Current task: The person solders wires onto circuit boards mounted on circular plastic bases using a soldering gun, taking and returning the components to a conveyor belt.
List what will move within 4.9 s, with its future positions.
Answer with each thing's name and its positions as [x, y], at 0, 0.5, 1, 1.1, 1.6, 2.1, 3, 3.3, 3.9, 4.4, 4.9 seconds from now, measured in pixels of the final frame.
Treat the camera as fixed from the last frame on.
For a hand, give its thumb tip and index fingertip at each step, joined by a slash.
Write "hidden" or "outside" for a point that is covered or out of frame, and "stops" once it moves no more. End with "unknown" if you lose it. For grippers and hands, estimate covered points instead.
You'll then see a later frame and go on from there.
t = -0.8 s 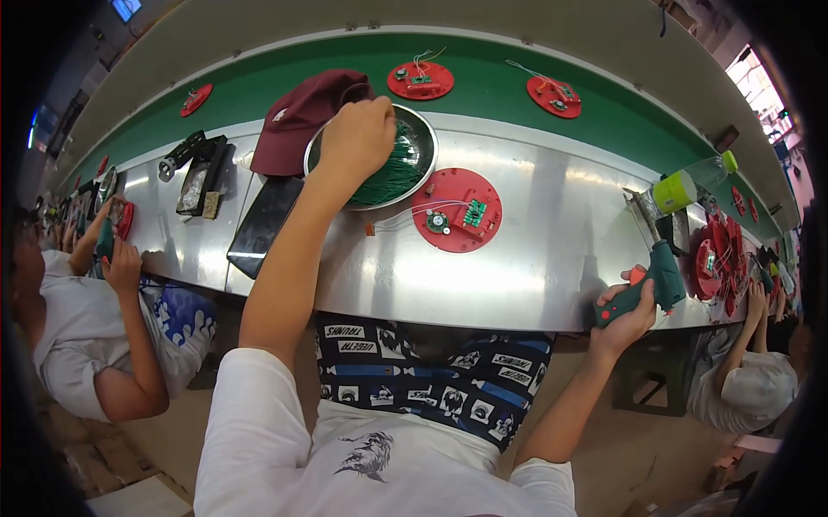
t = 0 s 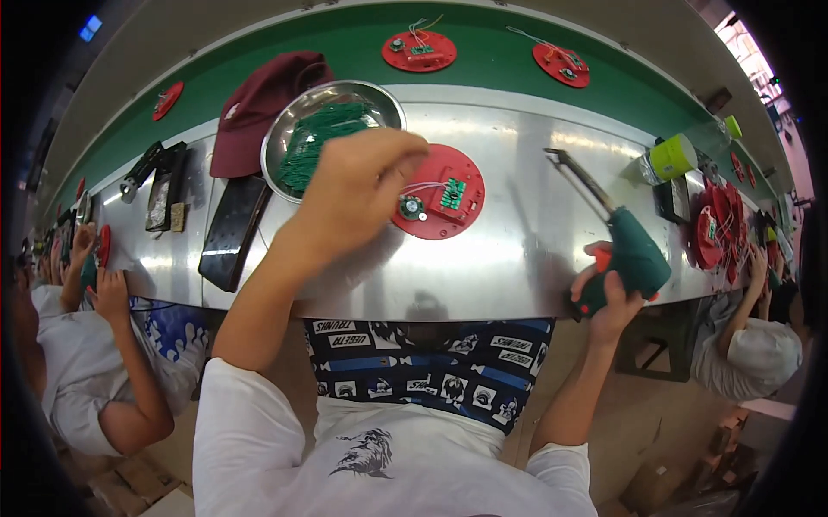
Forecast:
green soldering gun: [634, 252] [574, 280] [578, 275] [577, 274] [595, 269] [605, 270] [587, 280] [583, 277] [620, 271] [639, 266] [655, 293]
red round base with circuit board: [439, 191] [439, 191] [439, 191] [439, 191] [439, 191] [439, 191] [439, 191] [439, 191] [439, 191] [474, 194] [538, 44]
red round base with circuit board: [419, 50] [419, 50] [419, 50] [419, 50] [419, 50] [419, 50] [419, 50] [419, 50] [419, 50] [419, 50] [611, 92]
left hand: [414, 159]/[418, 152] [434, 201]/[433, 195] [435, 198]/[432, 195] [434, 198]/[431, 195] [436, 198]/[427, 200] [438, 198]/[428, 199] [444, 203]/[447, 193] [440, 203]/[445, 195] [441, 205]/[444, 195] [441, 211]/[469, 157] [592, 81]/[595, 59]
right hand: [612, 271]/[607, 240] [550, 309]/[550, 274] [554, 305]/[556, 258] [554, 303]/[554, 257] [571, 300]/[566, 258] [583, 295]/[584, 247] [563, 308]/[565, 263] [559, 304]/[560, 270] [598, 292]/[602, 247] [617, 278]/[618, 248] [637, 297]/[632, 272]

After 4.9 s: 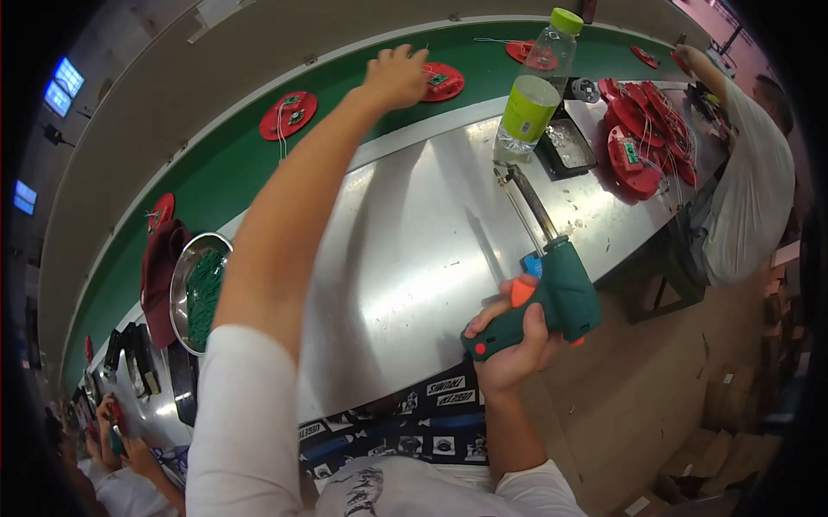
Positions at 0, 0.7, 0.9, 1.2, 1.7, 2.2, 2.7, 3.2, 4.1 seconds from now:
green soldering gun: [564, 287] [563, 261] [566, 264] [560, 260] [555, 264] [544, 263] [543, 262] [546, 273] [549, 277]
red round base with circuit board: [436, 83] [312, 279] [312, 327] [295, 332] [295, 332] [295, 332] [295, 332] [297, 329] [307, 304]
maroon cap: [160, 278] [160, 278] [160, 278] [160, 278] [149, 323] [146, 373] stops
steel bowl of green wires: [203, 292] [203, 292] [203, 292] [203, 292] [203, 292] [203, 292] [191, 288] [182, 303] [182, 303]
left hand: [422, 82]/[417, 56] [349, 178]/[353, 193] [371, 256]/[363, 246] [213, 198]/[190, 181] [144, 302]/[132, 301] [144, 315]/[116, 300] [239, 304]/[218, 269] [291, 368]/[281, 323] [292, 284]/[287, 278]
right hand: [538, 306]/[525, 277] [542, 273]/[523, 253] [544, 274]/[525, 258] [538, 271]/[521, 256] [532, 280]/[517, 256] [525, 282]/[507, 261] [521, 283]/[508, 259] [518, 295]/[506, 269] [522, 298]/[512, 269]

